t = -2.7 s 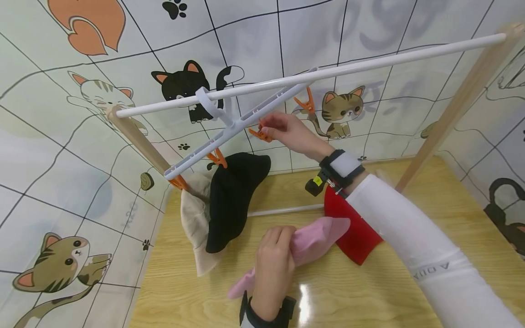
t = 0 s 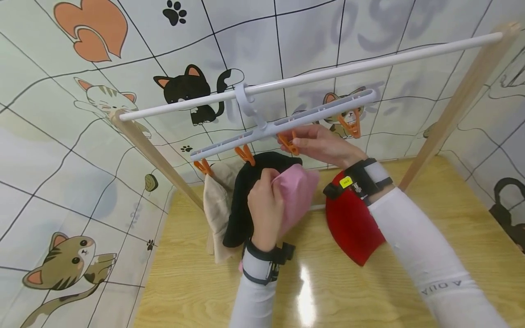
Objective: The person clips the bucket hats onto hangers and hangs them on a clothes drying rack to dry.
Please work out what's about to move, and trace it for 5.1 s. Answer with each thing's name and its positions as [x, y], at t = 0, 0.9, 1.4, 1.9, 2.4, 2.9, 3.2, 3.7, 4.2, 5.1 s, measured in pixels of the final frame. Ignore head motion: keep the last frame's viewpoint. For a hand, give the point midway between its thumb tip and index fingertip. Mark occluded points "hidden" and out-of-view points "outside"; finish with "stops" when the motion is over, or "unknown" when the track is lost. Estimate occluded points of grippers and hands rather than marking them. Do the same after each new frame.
pink bucket hat: [295, 195] [297, 187] [295, 182] [303, 180] [302, 179] [301, 179] [302, 179] [300, 180] [302, 181] [295, 184]
red bucket hat: [353, 222] [353, 222] [353, 222] [353, 222] [353, 222] [357, 216] [358, 217] [351, 221] [349, 224] [318, 213]
white hanger with orange clips: [271, 130] [261, 135] stops
left hand: [279, 177] [285, 164] [284, 158] [288, 156] [287, 158] [284, 165] [284, 168] [281, 169] [281, 170] [347, 193]
right hand: [290, 138] [287, 143] [287, 145] [314, 148] [372, 180] [399, 202] [398, 204] [390, 201] [374, 193] [355, 182]

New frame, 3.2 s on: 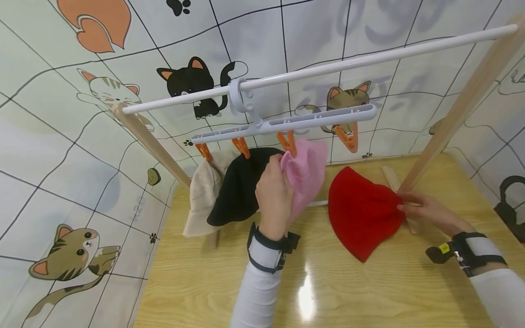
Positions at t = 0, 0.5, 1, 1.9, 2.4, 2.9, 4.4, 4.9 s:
pink bucket hat: [305, 174] [304, 175] [306, 176] [273, 191] stops
red bucket hat: [363, 211] [357, 215] [356, 213] [346, 191] [344, 187] [344, 195] [331, 189] [333, 187]
white hanger with orange clips: [267, 128] [267, 128] [267, 128] [267, 128] [267, 128] [267, 128] [254, 131] [253, 131]
left hand: [288, 162] [285, 164] [284, 165] [351, 188] [344, 193] [337, 193] [323, 179] [327, 173]
right hand: [402, 201] [394, 198] [378, 189] [360, 177] [359, 178] [364, 154] [337, 141] [336, 142]

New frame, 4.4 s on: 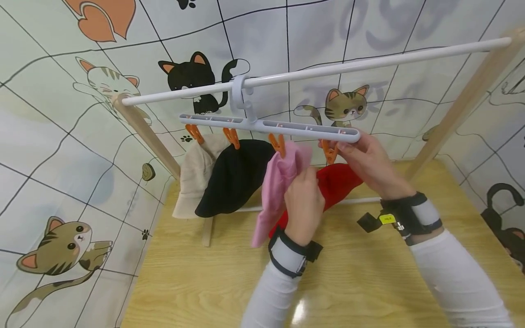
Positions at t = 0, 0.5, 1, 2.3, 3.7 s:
red bucket hat: [331, 186] [333, 184] [335, 183] [334, 184] [360, 171]
white hanger with orange clips: [259, 126] [258, 126] [258, 126] [263, 124] [296, 121]
left hand: [321, 178] [326, 172] [326, 170] [329, 217] [296, 274]
right hand: [337, 140] [336, 141] [334, 145] [348, 136] [377, 118]

